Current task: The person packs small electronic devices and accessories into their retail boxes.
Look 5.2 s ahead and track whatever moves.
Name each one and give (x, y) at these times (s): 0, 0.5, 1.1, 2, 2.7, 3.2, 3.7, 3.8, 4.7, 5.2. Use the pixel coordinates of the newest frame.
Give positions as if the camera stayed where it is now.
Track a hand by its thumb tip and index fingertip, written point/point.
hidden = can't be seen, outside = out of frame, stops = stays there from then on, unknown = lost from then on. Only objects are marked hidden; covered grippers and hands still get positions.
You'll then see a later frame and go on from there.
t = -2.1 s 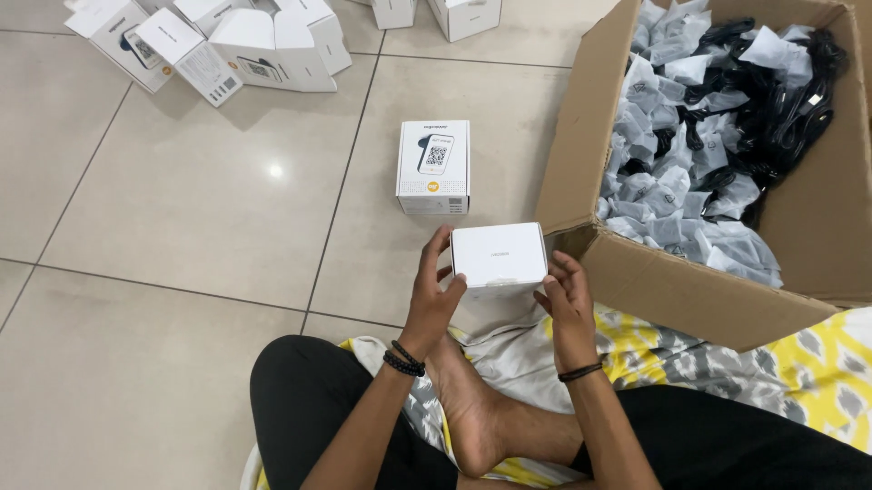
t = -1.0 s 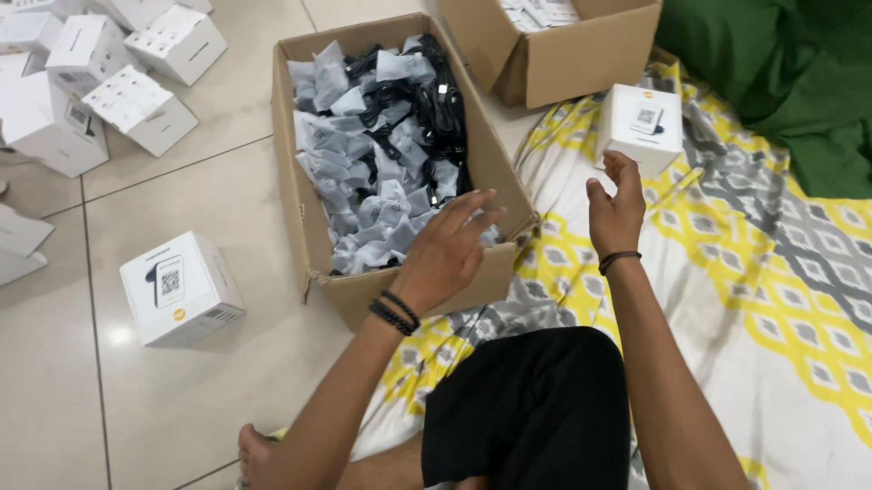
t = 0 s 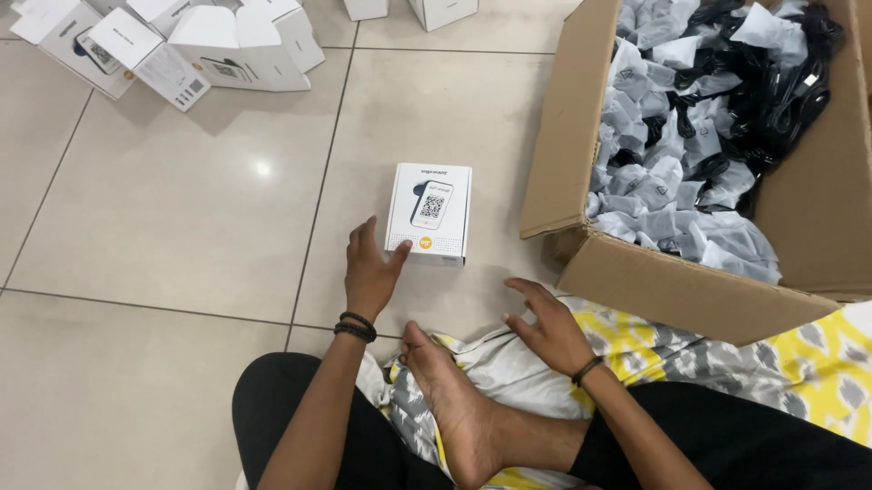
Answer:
white retail box with QR picture: (429, 214) (419, 231) (482, 272) (482, 269) (479, 277) (482, 276) (476, 269) stops
white cardboard insert with hole: hidden hidden hidden hidden (478, 282) (487, 276) (375, 249) (372, 260) (362, 261) (362, 261)
left hand: (406, 245)/(378, 221) (374, 228)/(372, 220) (435, 260)/(424, 224) (453, 331)/(469, 310) (463, 274)/(460, 241) (470, 291)/(465, 254) (372, 258)/(341, 224) (370, 267)/(344, 238) (704, 198)/(711, 192) (673, 197)/(682, 192)
right hand: (507, 317)/(509, 280) (444, 311)/(440, 282) (523, 304)/(520, 300) (484, 339)/(493, 314) (480, 344)/(486, 337) (477, 347)/(482, 339) (473, 346)/(478, 339) (469, 348)/(479, 334) (770, 230)/(769, 235) (759, 222)/(758, 227)

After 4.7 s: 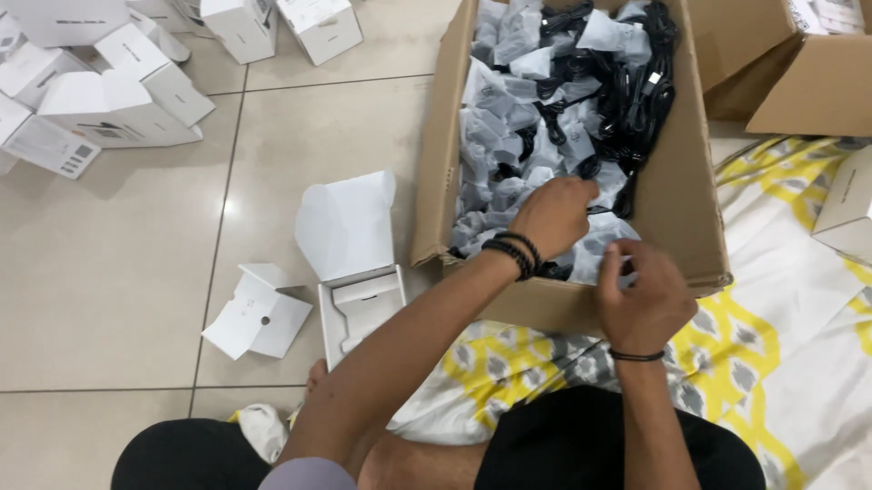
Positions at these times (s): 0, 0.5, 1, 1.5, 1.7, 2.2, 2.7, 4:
coiled black USB cable: hidden (604, 169) (590, 196) (316, 346) (269, 363) stops
power adapter in translucent wrap: hidden hidden (547, 251) (306, 371) (300, 381) (338, 369) (345, 375) (371, 330)
left hand: (576, 209)/(584, 202) (565, 204)/(574, 198) (550, 246)/(546, 232) (286, 353)/(287, 348) (273, 373)/(270, 354) (321, 394)/(319, 398) (340, 397)/(339, 384) (344, 375)/(325, 336)
right hand: (620, 242)/(622, 246) (608, 236)/(611, 240) (575, 243)/(585, 212) (400, 321)/(403, 309) (380, 312)/(385, 293) (334, 402)/(337, 379) (351, 407)/(361, 379) (378, 322)/(384, 334)

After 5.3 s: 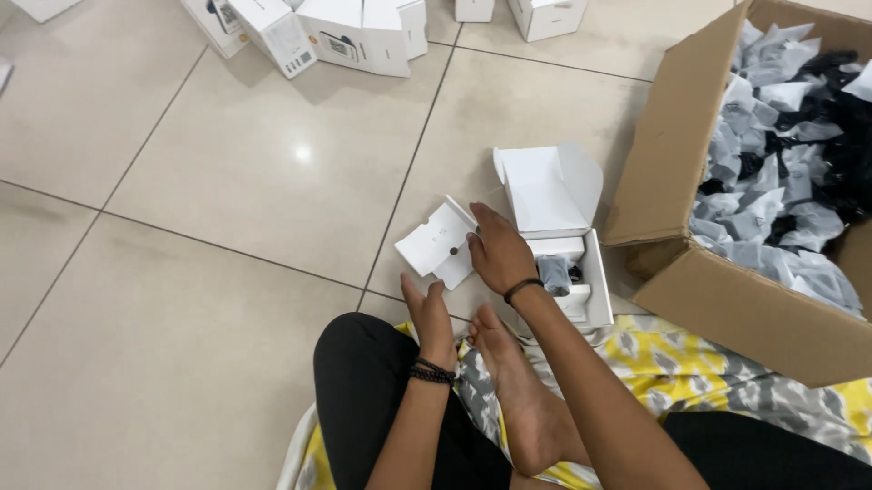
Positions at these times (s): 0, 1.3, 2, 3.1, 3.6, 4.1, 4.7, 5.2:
white retail box with QR picture: (561, 267) (561, 267) (561, 267) (573, 274) (579, 277) (566, 276) (616, 265) (612, 263)
white cardboard insert with hole: (441, 244) (555, 282) (558, 270) hidden hidden hidden hidden hidden
left hand: (439, 284)/(413, 268) (528, 298)/(519, 272) (550, 253)/(519, 211) (518, 237)/(535, 219) (532, 256)/(546, 230) (540, 276)/(521, 255) (555, 279)/(554, 243) (561, 270)/(558, 240)
right hand: (474, 237)/(476, 209) (596, 306)/(604, 278) (590, 298)/(608, 260) (649, 250)/(609, 235) (663, 268)/(617, 241) (589, 293)/(607, 265) (699, 294)/(661, 255) (687, 287)/(655, 254)

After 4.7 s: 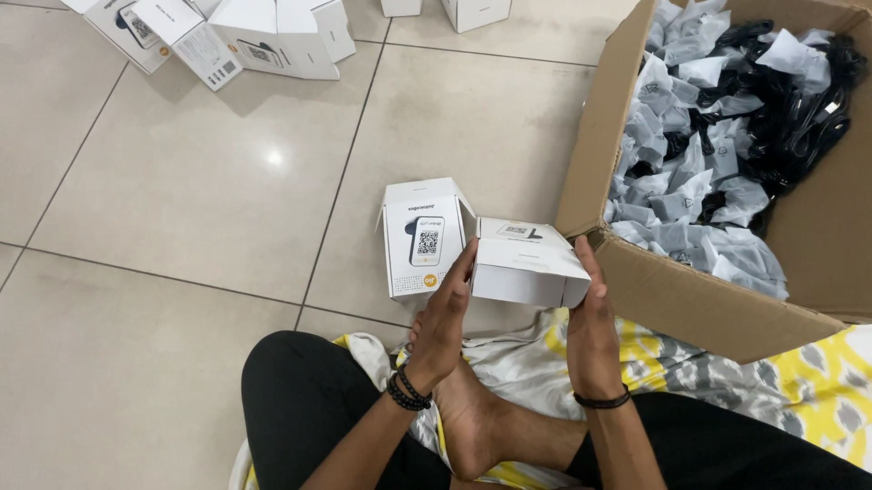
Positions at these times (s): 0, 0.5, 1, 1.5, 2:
white retail box with QR picture: (527, 263) (524, 261) (523, 259) (517, 251) (707, 233)
left hand: (458, 285)/(471, 243) (467, 275)/(474, 240) (478, 276)/(476, 241) (486, 275)/(470, 235) (640, 321)/(648, 257)
right hand: (604, 288)/(580, 245) (595, 280)/(575, 245) (593, 282)/(574, 241) (555, 277)/(567, 242) (713, 315)/(813, 268)

